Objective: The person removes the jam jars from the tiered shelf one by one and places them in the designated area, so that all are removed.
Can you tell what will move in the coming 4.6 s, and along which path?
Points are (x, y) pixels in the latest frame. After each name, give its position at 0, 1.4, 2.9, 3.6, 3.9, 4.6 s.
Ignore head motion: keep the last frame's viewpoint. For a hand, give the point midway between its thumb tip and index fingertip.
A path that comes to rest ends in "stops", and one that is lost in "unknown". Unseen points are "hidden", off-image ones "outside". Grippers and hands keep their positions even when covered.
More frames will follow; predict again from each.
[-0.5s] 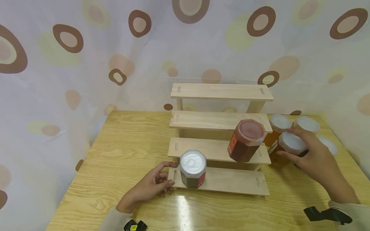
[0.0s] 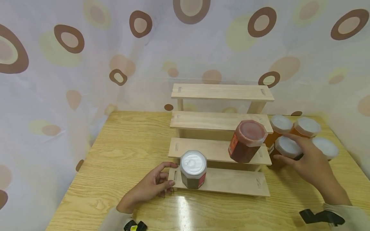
red jam jar with orange label: (247, 142) (247, 142) (246, 142) (247, 142) (248, 141) (279, 141)
right hand: (280, 145) (289, 135) (252, 139) (250, 138) (252, 137) (284, 134)

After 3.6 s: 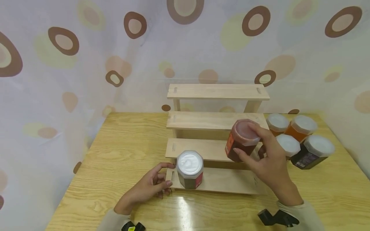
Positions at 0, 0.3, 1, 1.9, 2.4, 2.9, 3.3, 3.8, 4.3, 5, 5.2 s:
red jam jar with orange label: (243, 141) (244, 140) (274, 139) (312, 151) (325, 161) (328, 173) (326, 175) (324, 177) (321, 176) stops
right hand: (245, 137) (247, 136) (279, 133) (316, 144) (331, 153) (333, 166) (330, 168) (327, 171) (325, 172) (336, 159) (332, 157)

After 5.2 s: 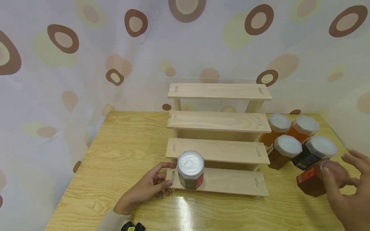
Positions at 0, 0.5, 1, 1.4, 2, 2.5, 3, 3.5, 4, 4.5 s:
dark jam jar with white lid and pink label: (191, 170) (191, 170) (191, 170) (191, 170) (191, 170) (191, 170) (192, 170) (202, 170) (224, 170) (260, 168)
right hand: (334, 159) (289, 157) (245, 164) (228, 166) (202, 168) (193, 166) (192, 165) (201, 166) (226, 163) (265, 163)

